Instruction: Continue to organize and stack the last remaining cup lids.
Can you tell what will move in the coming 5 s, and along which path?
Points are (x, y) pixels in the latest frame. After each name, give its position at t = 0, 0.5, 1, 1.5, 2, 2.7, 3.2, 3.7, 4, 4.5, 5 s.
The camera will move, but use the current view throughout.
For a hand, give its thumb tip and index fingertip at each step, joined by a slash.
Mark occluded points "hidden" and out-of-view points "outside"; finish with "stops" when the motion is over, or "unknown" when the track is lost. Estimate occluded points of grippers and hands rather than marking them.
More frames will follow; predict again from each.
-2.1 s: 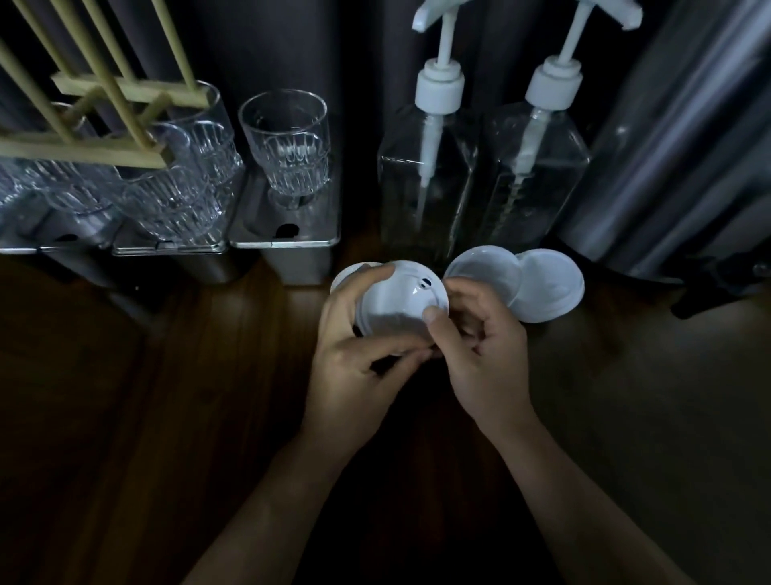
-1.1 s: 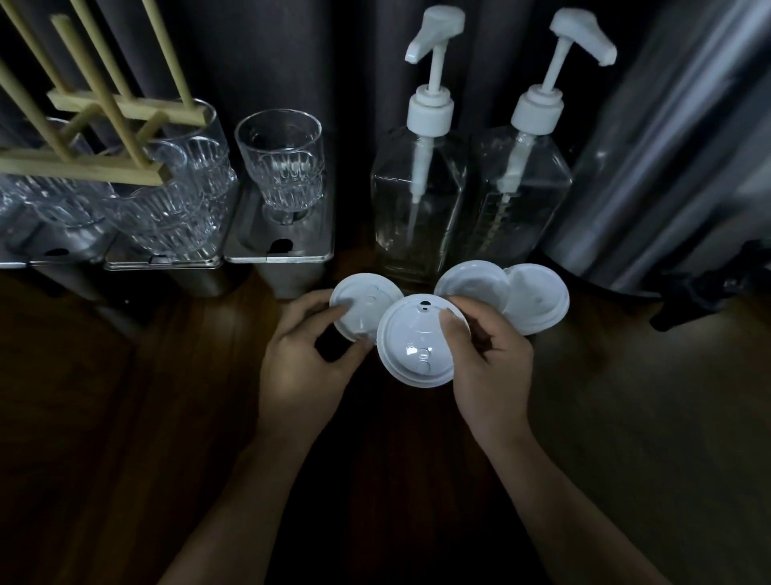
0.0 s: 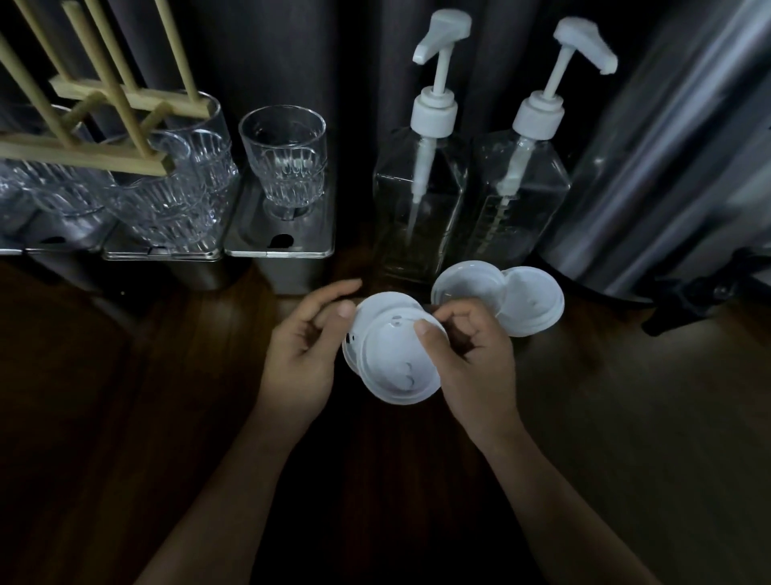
white plastic cup lid: (402, 356) (420, 331) (395, 349) (404, 333) (384, 359) (397, 347) (397, 348) (408, 334) (407, 329) (407, 328) (398, 331)
white plastic cup lid: (469, 288) (469, 288) (469, 288) (469, 288) (469, 288) (469, 288) (469, 288) (469, 288) (469, 288) (473, 293) (435, 319)
left hand: (346, 309)/(356, 286) (373, 326)/(369, 296) (356, 309)/(375, 306) (359, 319)/(370, 297) (349, 304)/(382, 306) (368, 317)/(376, 300) (370, 315)/(376, 306) (370, 320)/(380, 297) (370, 317)/(382, 299) (370, 314)/(381, 299) (367, 312)/(377, 295)
right hand: (421, 323)/(430, 323) (447, 308)/(451, 303) (419, 322)/(424, 294) (437, 316)/(438, 296) (416, 328)/(411, 305) (427, 320)/(429, 301) (420, 324)/(420, 305) (466, 323)/(470, 314) (498, 341)/(496, 301) (492, 333)/(498, 308) (472, 342)/(474, 319)

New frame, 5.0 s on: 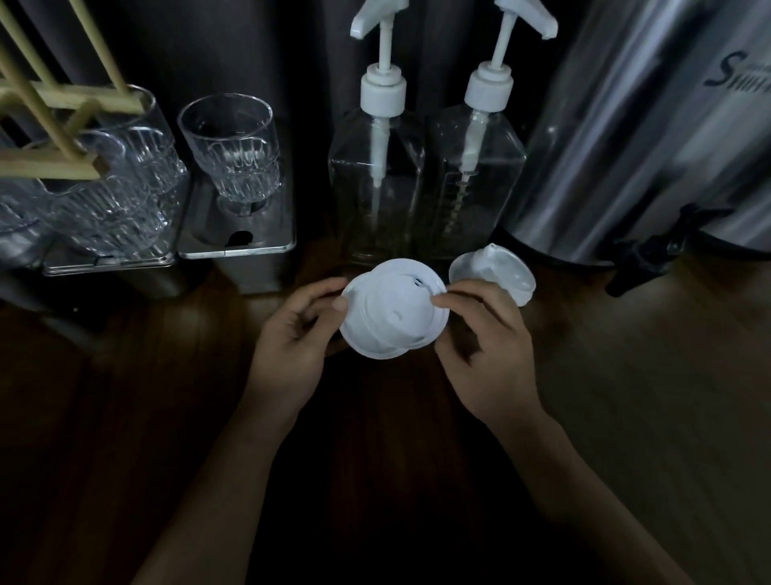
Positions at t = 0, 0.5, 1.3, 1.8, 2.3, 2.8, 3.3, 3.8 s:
white plastic cup lid: (405, 303) (402, 331) (408, 344) (416, 347) (426, 329) (434, 337) (424, 324) (410, 303)
white plastic cup lid: (501, 273) (501, 273) (501, 273) (501, 273) (501, 273) (496, 274) (492, 266) (478, 272)
left hand: (337, 303)/(346, 284) (354, 311)/(369, 288) (375, 331)/(384, 300) (385, 341)/(394, 304) (380, 314)/(390, 290) (395, 320)/(404, 302) (383, 315)/(393, 297) (373, 308)/(373, 283)
right hand: (445, 321)/(445, 299) (418, 334)/(428, 302) (425, 319)/(434, 300) (432, 316)/(433, 310) (476, 302)/(475, 301) (478, 301)/(500, 271) (493, 297)/(506, 278) (503, 297)/(516, 285)

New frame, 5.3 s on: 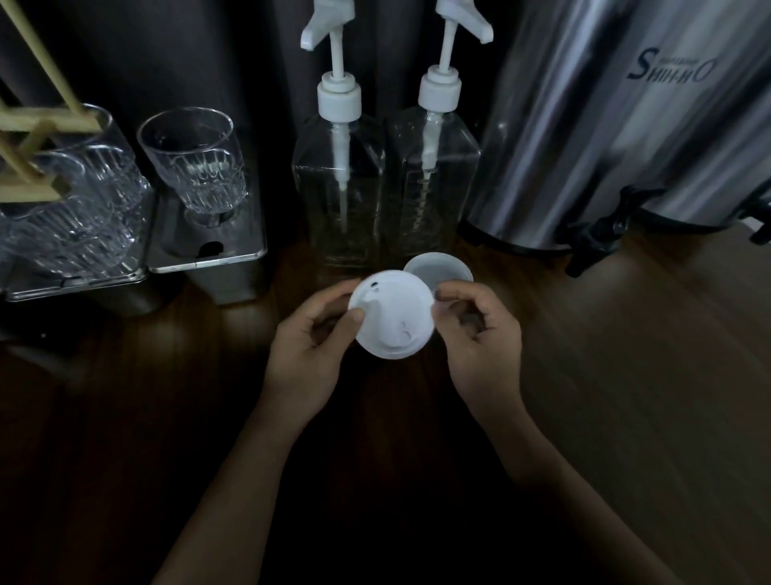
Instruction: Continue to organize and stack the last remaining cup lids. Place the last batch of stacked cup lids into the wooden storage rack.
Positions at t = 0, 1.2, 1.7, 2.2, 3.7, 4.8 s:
white plastic cup lid: (392, 314) (373, 316) (372, 322) hidden hidden hidden
white plastic cup lid: (437, 275) (431, 285) (415, 327) (409, 333) (376, 400) hidden
left hand: (358, 311)/(362, 282) (338, 301)/(341, 284) (355, 307)/(361, 296) (369, 313)/(379, 299) (307, 407)/(316, 361) unknown
right hand: (439, 309)/(441, 291) (454, 321)/(458, 273) (421, 322)/(435, 285) (419, 325)/(420, 291) (394, 367)/(383, 328) unknown

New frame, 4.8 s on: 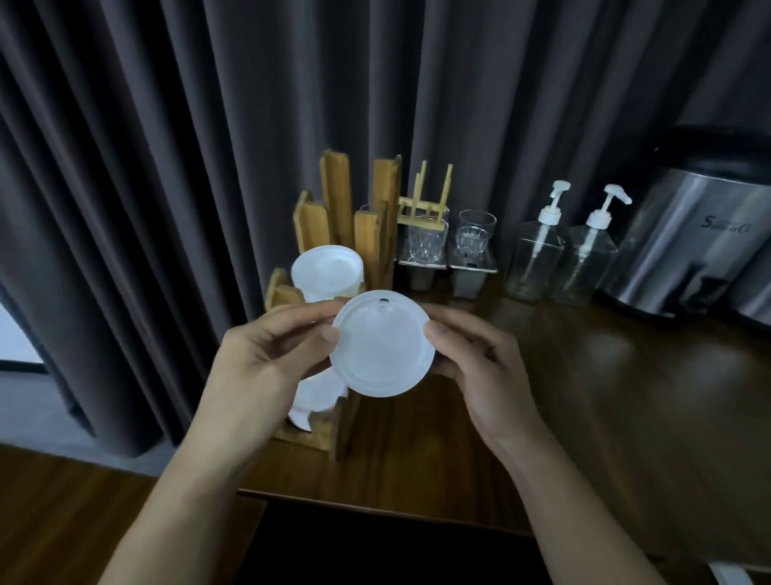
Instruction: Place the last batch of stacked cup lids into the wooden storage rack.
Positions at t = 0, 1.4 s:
white plastic cup lid: (382, 343) (310, 369)
left hand: (329, 333)/(342, 311) (273, 354)/(283, 344)
right hand: (422, 325)/(415, 306) (341, 354)/(343, 360)

